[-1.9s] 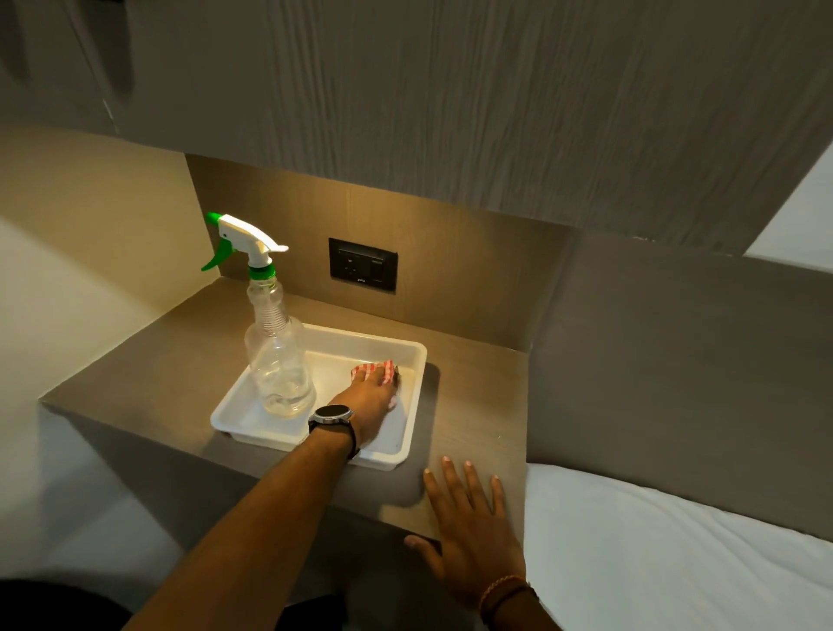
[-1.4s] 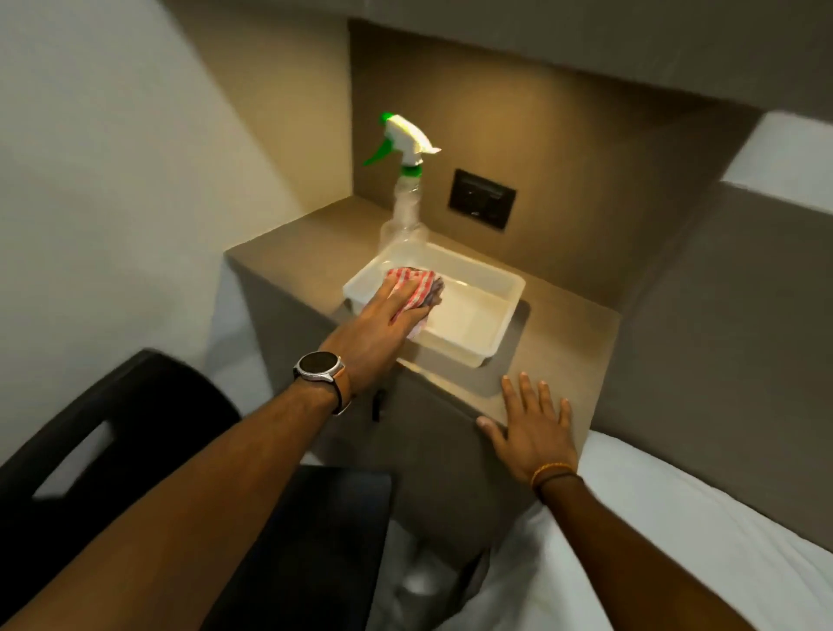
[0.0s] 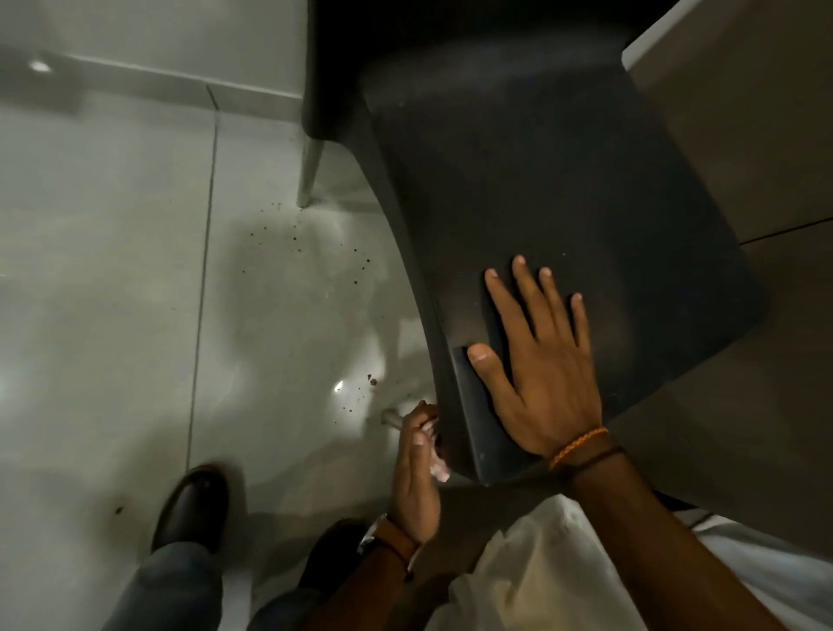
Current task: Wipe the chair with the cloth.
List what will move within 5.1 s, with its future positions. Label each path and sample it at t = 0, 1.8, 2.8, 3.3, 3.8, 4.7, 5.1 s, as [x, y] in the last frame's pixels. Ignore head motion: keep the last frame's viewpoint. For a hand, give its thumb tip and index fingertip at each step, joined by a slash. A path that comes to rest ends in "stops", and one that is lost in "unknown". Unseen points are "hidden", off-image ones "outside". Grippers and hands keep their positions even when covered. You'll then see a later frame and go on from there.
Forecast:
red and white checked cloth: [436, 453] [411, 414] [393, 406] [384, 403] [370, 398] [315, 149] [312, 107]
left hand: [416, 432]/[433, 407] [405, 409]/[420, 418] [396, 398]/[395, 394] unknown
right hand: [478, 336]/[497, 272] [478, 340]/[495, 276] [480, 341]/[496, 278] [479, 340]/[496, 277] [446, 263]/[471, 198] [355, 150]/[402, 101] [349, 146]/[398, 95]

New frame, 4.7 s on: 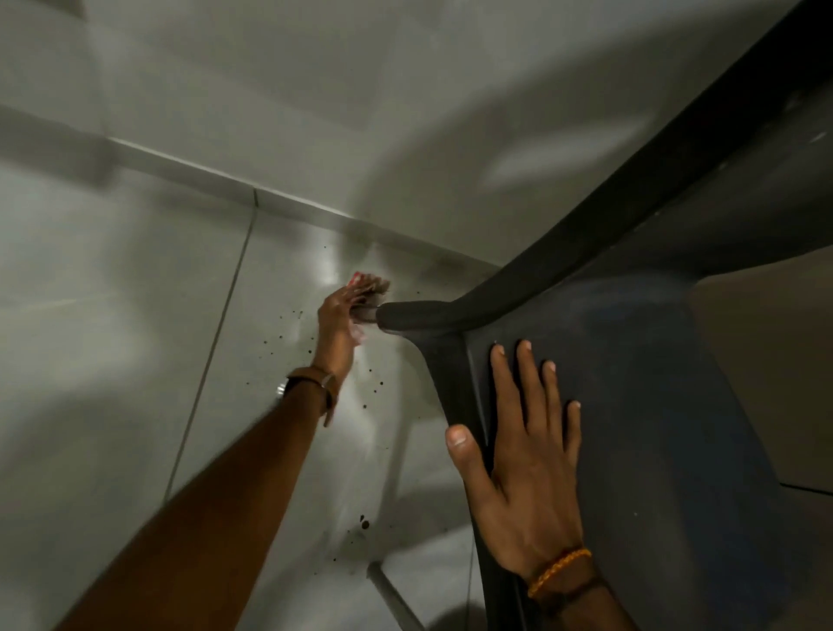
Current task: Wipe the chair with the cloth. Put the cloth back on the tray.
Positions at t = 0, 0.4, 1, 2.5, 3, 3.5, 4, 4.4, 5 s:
red and white checked cloth: [364, 299] [387, 294] [336, 300] [335, 303] [383, 292] [354, 301] [337, 302] [356, 304] [355, 264]
left hand: [357, 290]/[375, 292] [363, 307]/[374, 292] [341, 295]/[348, 288] [337, 301]/[345, 291] [369, 298]/[383, 276] [354, 295]/[370, 287] [339, 304]/[339, 302] [355, 298]/[360, 298] [359, 281]/[384, 245]
right hand: [461, 422]/[501, 345] [457, 421]/[501, 343] [444, 452]/[506, 339] [430, 449]/[496, 339] [430, 440]/[499, 340] [439, 440]/[500, 344] [435, 443]/[496, 344] [433, 444]/[496, 343] [480, 419]/[517, 336]

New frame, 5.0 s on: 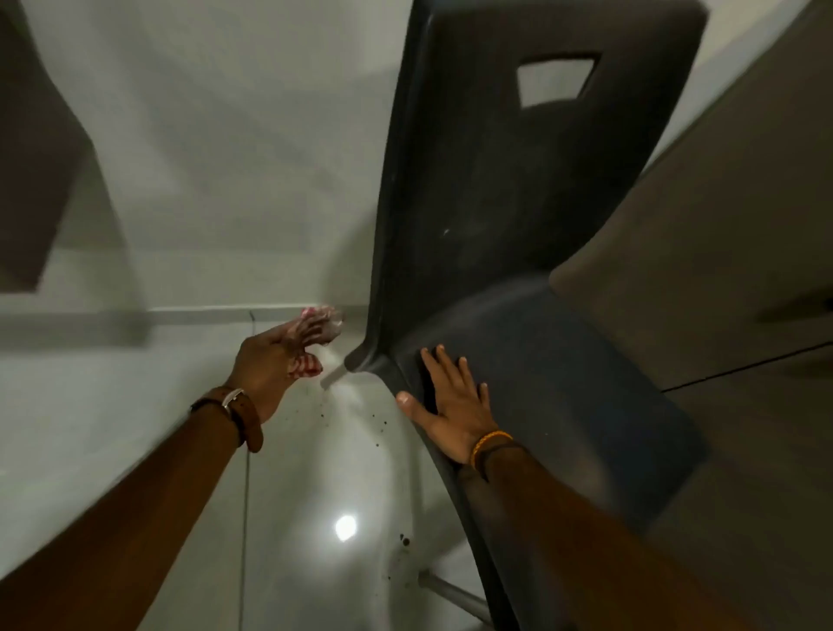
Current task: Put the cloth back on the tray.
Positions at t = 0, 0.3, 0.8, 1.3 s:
red and white checked cloth: [312, 336] [290, 232] hidden hidden
left hand: [316, 344]/[325, 321] [286, 256]/[277, 226] unknown
right hand: [400, 394]/[424, 346] [495, 331]/[533, 254] unknown

